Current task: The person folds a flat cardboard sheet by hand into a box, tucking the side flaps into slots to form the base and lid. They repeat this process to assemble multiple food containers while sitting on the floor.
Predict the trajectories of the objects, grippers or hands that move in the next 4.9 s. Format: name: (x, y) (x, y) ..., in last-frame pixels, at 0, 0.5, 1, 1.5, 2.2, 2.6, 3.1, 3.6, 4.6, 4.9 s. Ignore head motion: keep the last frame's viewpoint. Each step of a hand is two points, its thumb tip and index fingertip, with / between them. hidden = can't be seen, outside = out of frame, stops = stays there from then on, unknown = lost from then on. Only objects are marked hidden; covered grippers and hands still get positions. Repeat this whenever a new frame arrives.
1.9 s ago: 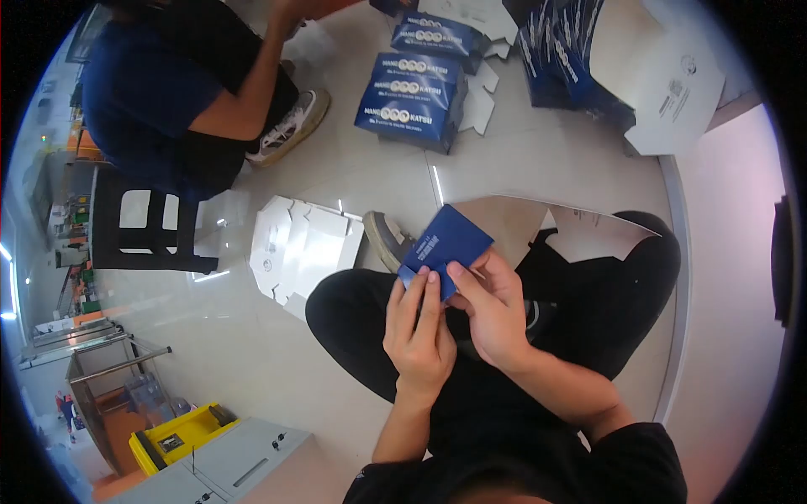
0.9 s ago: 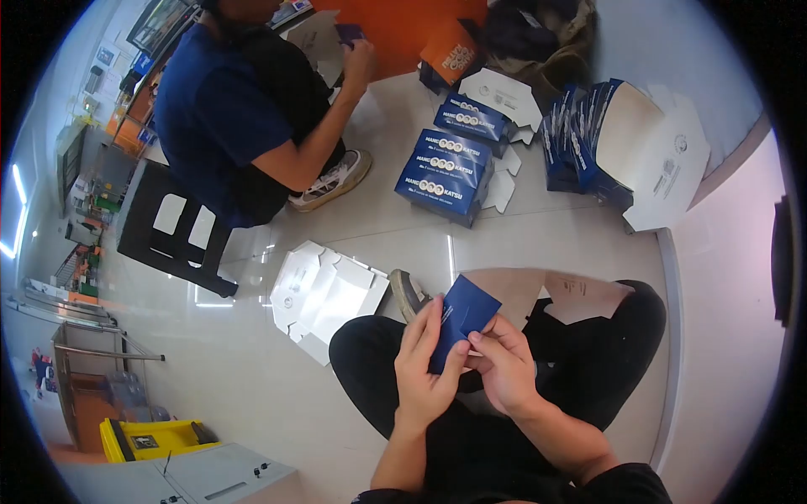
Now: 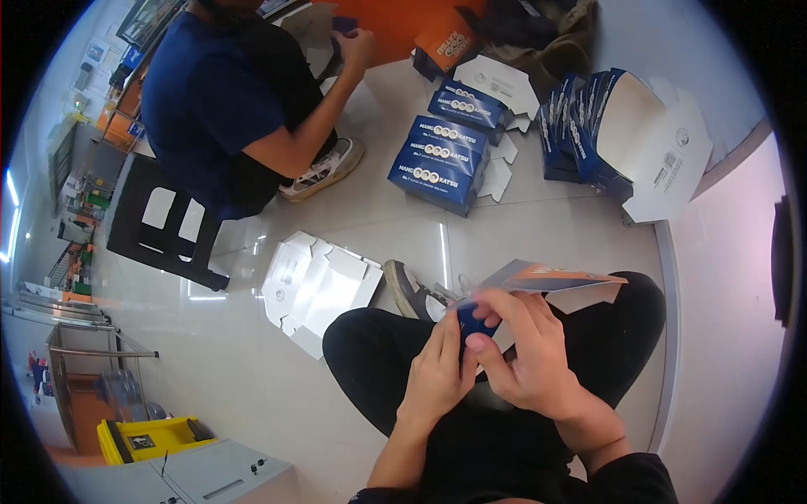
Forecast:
blue and orange cardboard food box: (511, 302) (533, 315) (532, 326) (471, 308) (493, 308) (495, 309) (494, 322) (475, 257) (437, 94) (437, 94)
left hand: (475, 342)/(455, 304) (473, 338)/(463, 302) (475, 339)/(458, 306) (402, 312)/(400, 284) (362, 342)/(377, 301) (429, 398)/(389, 296) (403, 348)/(412, 316) (363, 327)/(381, 297) (353, 330)/(354, 318) (321, 315)/(317, 315)
right hand: (476, 338)/(479, 302) (522, 329)/(518, 322) (499, 354)/(493, 344) (506, 366)/(495, 350) (520, 412)/(560, 265) (520, 401)/(556, 258) (575, 385)/(575, 265) (529, 315)/(543, 222) (466, 248)/(474, 233) (467, 245)/(475, 229)

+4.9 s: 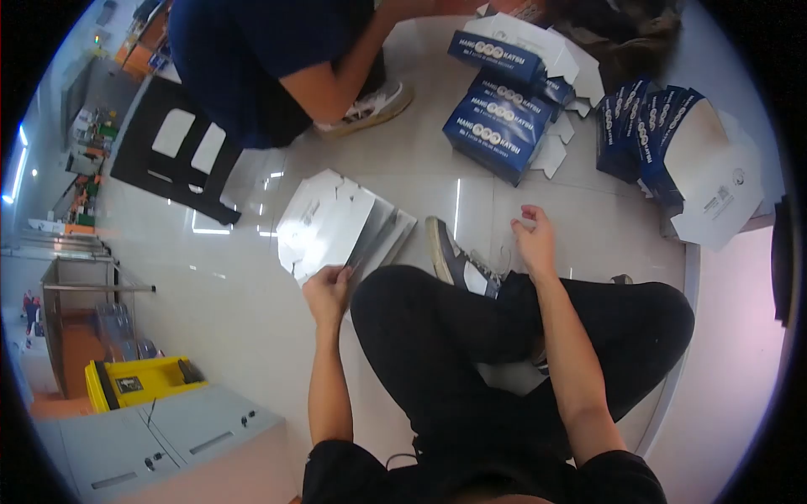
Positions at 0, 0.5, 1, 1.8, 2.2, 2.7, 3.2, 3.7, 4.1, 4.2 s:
blue and orange cardboard food box: (333, 229) (313, 218) (428, 266) (454, 261) (444, 271) (447, 262) (496, 274) (611, 332) (657, 329) (665, 339)
left hand: (345, 266)/(340, 265) (299, 302)/(298, 305) (368, 360)/(342, 344) (374, 349)/(358, 340) (378, 352)/(366, 343) (436, 344)/(379, 315) (460, 328)/(455, 307) (401, 345)/(362, 288) (444, 358)/(417, 285) (451, 366)/(414, 291)
right hand: (514, 217)/(524, 203) (509, 211)/(508, 205) (478, 291)/(476, 253) (526, 365)/(471, 287) (478, 323)/(467, 330) (469, 317)/(474, 337) (493, 328)/(476, 333) (543, 350)/(556, 352) (566, 352)/(562, 357) (570, 355)/(567, 363)

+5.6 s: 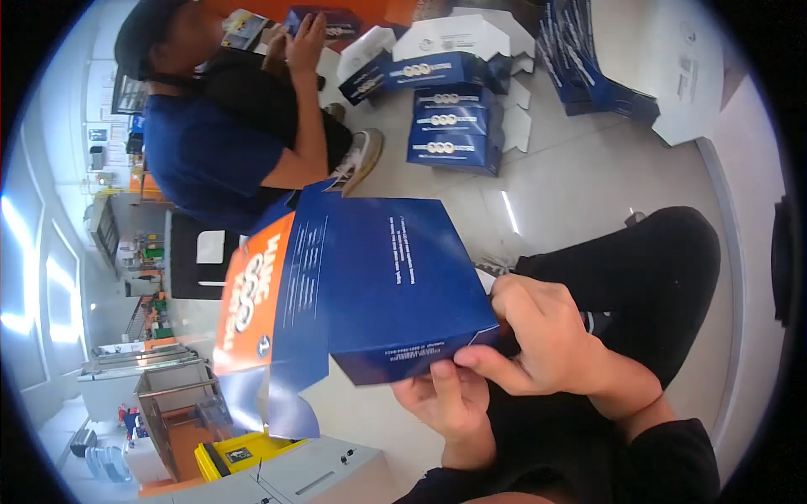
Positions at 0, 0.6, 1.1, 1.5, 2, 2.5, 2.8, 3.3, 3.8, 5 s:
blue and orange cardboard food box: (359, 283) (392, 260) (378, 261) (353, 304) (390, 281) (393, 337) (404, 324) (427, 298) (417, 297) (455, 217)
left hand: (433, 371)/(390, 329) (456, 313)/(426, 282) (442, 310)/(410, 287) (441, 322)/(427, 301) (484, 327)/(475, 310) (484, 290)/(472, 271) (484, 299)/(472, 281) (465, 302)/(436, 280) (453, 341)/(441, 306) (410, 297)/(345, 303)
right hand: (458, 351)/(503, 318) (468, 312)/(504, 302) (462, 312)/(488, 300) (462, 341)/(437, 280) (487, 342)/(471, 316) (434, 346)/(442, 328) (429, 341)/(433, 327) (446, 323)/(446, 310) (470, 326)/(448, 283) (552, 181)/(531, 176)

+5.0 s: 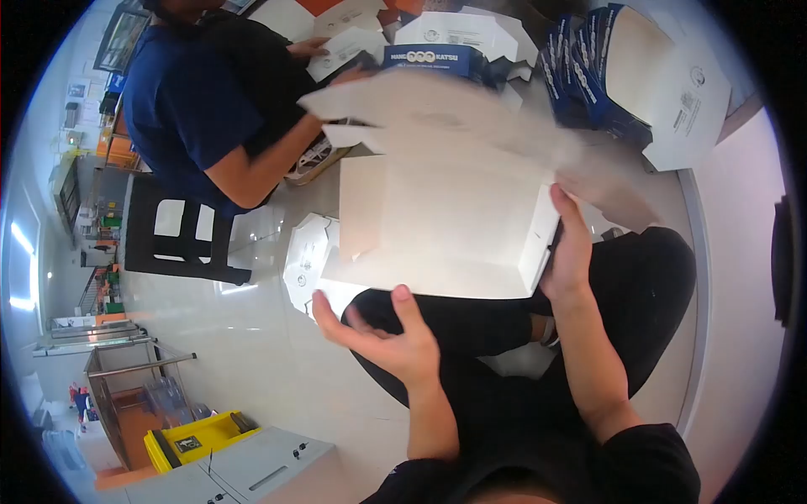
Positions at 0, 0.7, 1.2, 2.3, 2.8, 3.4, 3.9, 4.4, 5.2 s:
blue and orange cardboard food box: (448, 208) (477, 248) (461, 264) (478, 263) (463, 275) (480, 259) (455, 244) (452, 249) (459, 256)
left hand: (395, 287)/(323, 288) (434, 323)/(448, 276) (420, 326)/(422, 301) (429, 316)/(417, 290) (459, 301)/(425, 265) (474, 298)/(444, 272) (424, 301)/(392, 274) (419, 299)/(391, 271) (417, 283)/(397, 244)
right hand: (554, 185)/(530, 177) (453, 251)/(448, 225) (449, 262)/(441, 234) (449, 291)/(450, 259) (450, 286)/(443, 265) (495, 234)/(470, 246) (471, 276)/(485, 273) (482, 271)/(500, 269) (466, 294)/(479, 270)

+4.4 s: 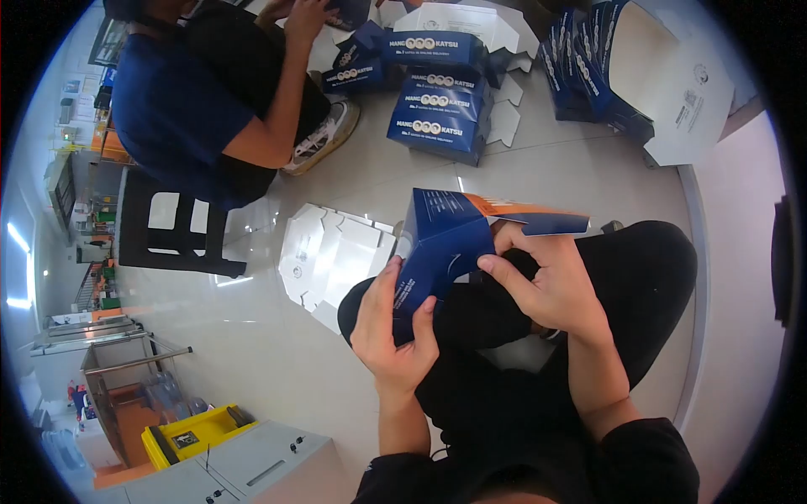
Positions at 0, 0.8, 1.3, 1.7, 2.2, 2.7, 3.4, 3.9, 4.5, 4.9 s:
blue and orange cardboard food box: (454, 239) (461, 249) (473, 288) (470, 289) (451, 255) (466, 250) (368, 225) (420, 201) (411, 200) (454, 223)
left hand: (419, 291)/(390, 262) (418, 274)/(396, 234) (421, 265)/(431, 252) (421, 267)/(431, 254) (397, 262)/(407, 242) (501, 317)/(482, 296) (299, 325)/(304, 265) (384, 301)/(362, 242) (400, 324)/(326, 251) (378, 338)/(378, 259)
right hand: (484, 263)/(503, 261) (468, 287)/(481, 262) (454, 290)/(466, 270) (456, 294)/(467, 272) (462, 300)/(447, 258) (485, 262)/(471, 238) (479, 359)/(516, 165) (524, 201)/(488, 162) (543, 198)/(491, 165) (524, 197)/(494, 197)

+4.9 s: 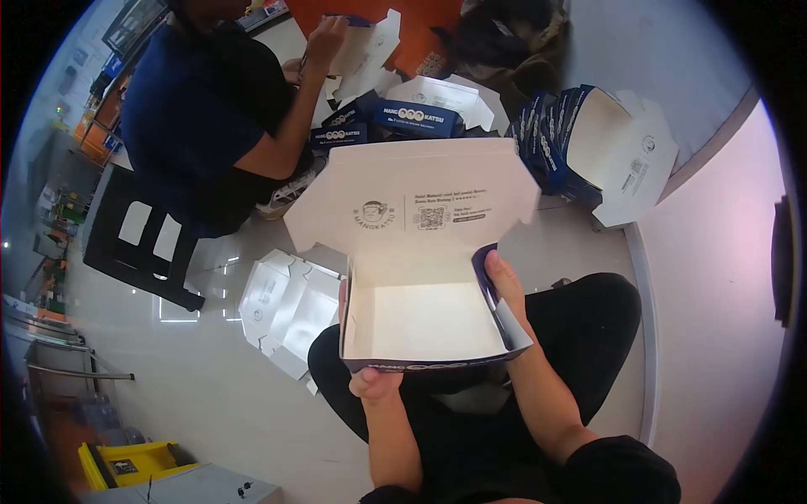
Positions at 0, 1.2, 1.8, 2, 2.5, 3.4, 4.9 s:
blue and orange cardboard food box: (422, 277) (423, 265) (405, 259) (414, 255) (383, 253) (431, 82) hidden
flat white cardboard box sheet: (293, 311) (293, 311) (293, 311) (293, 311) (293, 311) (293, 311) (363, 341)
left hand: (355, 371)/(354, 302) (363, 304)/(366, 277) (409, 308)/(396, 292) (409, 313)/(396, 302) (401, 315)/(388, 303) (324, 343)/(312, 330) (303, 402)/(274, 402)
right hand: (489, 253)/(463, 254) (507, 258)/(487, 235) (470, 285)/(471, 242) (466, 277)/(466, 245) (444, 291)/(451, 251) (479, 190)/(489, 186) (418, 341)/(409, 331)

